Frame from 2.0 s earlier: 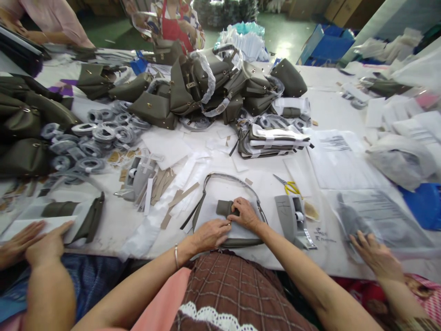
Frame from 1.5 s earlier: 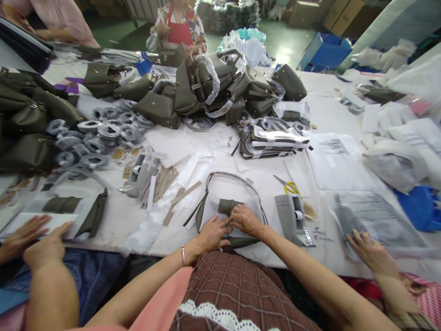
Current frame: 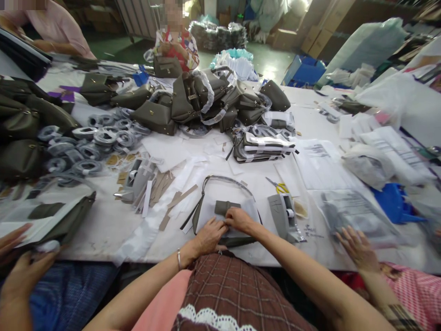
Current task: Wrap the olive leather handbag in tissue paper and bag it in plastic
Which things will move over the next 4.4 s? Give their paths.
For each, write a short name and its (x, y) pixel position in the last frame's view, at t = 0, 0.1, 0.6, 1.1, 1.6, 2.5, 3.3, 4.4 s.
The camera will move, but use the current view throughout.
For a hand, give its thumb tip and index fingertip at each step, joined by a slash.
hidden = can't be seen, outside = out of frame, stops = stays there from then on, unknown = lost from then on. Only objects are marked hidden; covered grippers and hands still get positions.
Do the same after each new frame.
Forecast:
olive leather handbag with tissue-covered flap: (226, 216) (227, 216) (227, 204) (227, 205) (226, 205) (226, 207) (227, 205) (229, 209)
left hand: (226, 252)/(229, 229) (227, 250)/(231, 227) (225, 214)/(226, 210) (205, 220)/(220, 212) (216, 231)/(218, 213) (223, 202)/(215, 191) (226, 232)/(237, 225) (227, 240)/(233, 228)
right hand: (227, 222)/(228, 222) (230, 229)/(232, 222) (239, 218)/(231, 209) (243, 222)/(231, 211) (227, 217)/(233, 203) (228, 218)/(231, 205) (239, 221)/(236, 209) (237, 237)/(233, 221)

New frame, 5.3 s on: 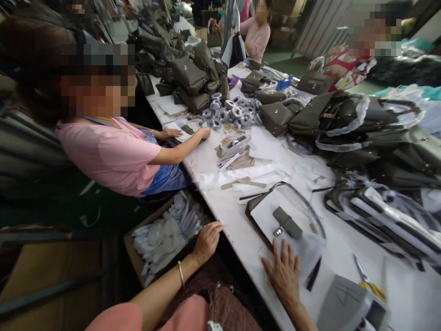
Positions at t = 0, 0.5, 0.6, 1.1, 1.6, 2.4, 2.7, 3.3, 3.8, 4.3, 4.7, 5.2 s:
olive leather handbag with tissue-covered flap: (285, 228) (285, 228) (285, 228) (285, 228) (285, 228) (285, 228) (285, 228) (283, 221) (283, 216) stops
white foam padding strip: hidden hidden hidden hidden hidden (258, 233) (261, 233) (264, 226) (275, 233) hidden hidden hidden
left hand: (216, 233)/(223, 227) (201, 226)/(201, 221) unknown
right hand: (265, 258)/(277, 240) (266, 258)/(278, 241) (266, 258)/(278, 241) (266, 257)/(278, 240) (267, 255)/(276, 239) (280, 246)/(281, 234) (277, 251)/(282, 235) (283, 246)/(280, 239) (285, 246)/(282, 233) (286, 245)/(281, 231) (297, 257)/(310, 260) (297, 249)/(297, 255)

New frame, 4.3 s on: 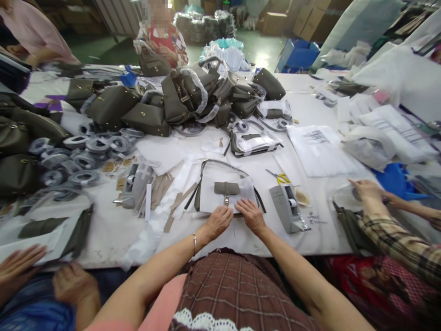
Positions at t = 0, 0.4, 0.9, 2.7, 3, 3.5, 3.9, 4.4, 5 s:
right hand: (244, 211)/(235, 206) (253, 214)/(258, 205) (249, 209)/(252, 209) (219, 186)/(222, 190) (214, 156)/(218, 159) (220, 151)/(220, 152) (221, 156)/(220, 155) (218, 161)/(217, 154) (218, 158)/(217, 151)

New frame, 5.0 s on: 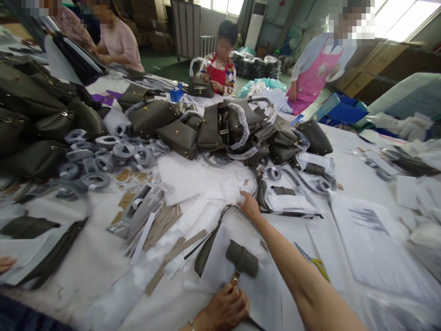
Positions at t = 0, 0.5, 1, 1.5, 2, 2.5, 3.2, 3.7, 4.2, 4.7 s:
olive leather handbag with tissue-covered flap: (238, 268) (239, 269) (239, 266) (238, 267) (238, 267) (239, 265) (240, 263) (237, 260) (233, 254) (230, 253)
white foam padding strip: hidden hidden hidden hidden hidden hidden hidden (264, 297) (261, 273) (254, 282)
narrow white tissue strip: (232, 190) (233, 192) (238, 191) (247, 188) (254, 204) outside (253, 325) (257, 306) (257, 298) (266, 266)
left hand: (245, 307)/(249, 301) (245, 305)/(249, 300) (245, 306)/(248, 300) (243, 302)/(248, 297) (243, 301)/(248, 295) (240, 303)/(248, 296) (244, 299)/(255, 291) (245, 298)/(254, 281) (242, 272)/(249, 264) (234, 277)/(243, 268)
right hand: (239, 203)/(240, 193) (238, 199)/(237, 202) (245, 192)/(248, 195) (264, 181)/(265, 180) (273, 214)/(273, 211) outside (264, 317)/(263, 311) (271, 307)/(271, 306) (268, 294)/(266, 293) (261, 255)/(262, 253)

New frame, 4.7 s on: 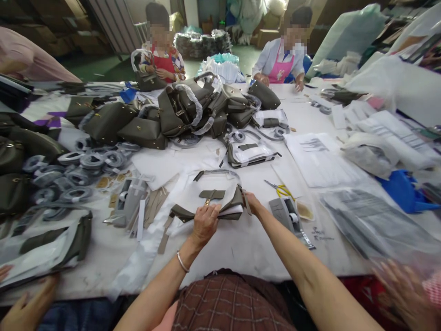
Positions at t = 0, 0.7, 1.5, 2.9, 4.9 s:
olive leather handbag with tissue-covered flap: (209, 200) (217, 211) (212, 204) (214, 208) (210, 201)
narrow white tissue strip: (246, 204) (233, 192) (232, 198) (235, 185) (224, 199)
left hand: (216, 214)/(221, 205) (227, 230)/(230, 227) (223, 218)/(228, 206) (223, 227)/(228, 223) (217, 215)/(222, 208)
right hand: (238, 196)/(239, 196) (234, 194)/(232, 191) (234, 208)/(235, 212) (238, 175)/(236, 176) unknown

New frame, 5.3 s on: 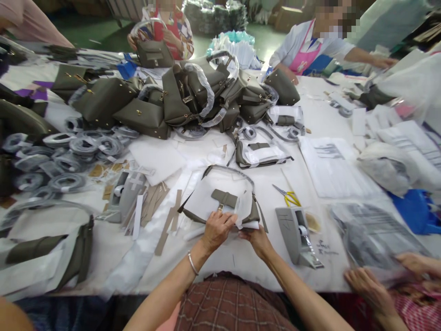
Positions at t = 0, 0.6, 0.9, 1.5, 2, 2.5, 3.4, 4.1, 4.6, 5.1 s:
olive leather handbag with tissue-covered flap: (221, 204) (212, 196) (213, 199) (216, 199) (218, 200) stops
narrow white tissue strip: (243, 208) (234, 199) (236, 201) (236, 203) (238, 206) (237, 208) (237, 207) (238, 208) (241, 205) (241, 205)
left hand: (232, 222)/(236, 216) (225, 211)/(229, 206) (226, 219)/(231, 214) (226, 218)/(230, 212) (228, 219)/(231, 213) (225, 218)/(232, 213) (225, 219)/(233, 213) (225, 220)/(234, 215) (229, 226)/(231, 212) (231, 225)/(232, 220)
right hand: (243, 224)/(241, 224) (239, 248)/(243, 250) (231, 199)/(229, 200) (231, 191)/(230, 191) (234, 198)/(235, 200) (245, 216)/(240, 214) (234, 239)/(231, 237) (225, 243)/(226, 244) (238, 218)/(236, 217) (235, 221)/(232, 220)

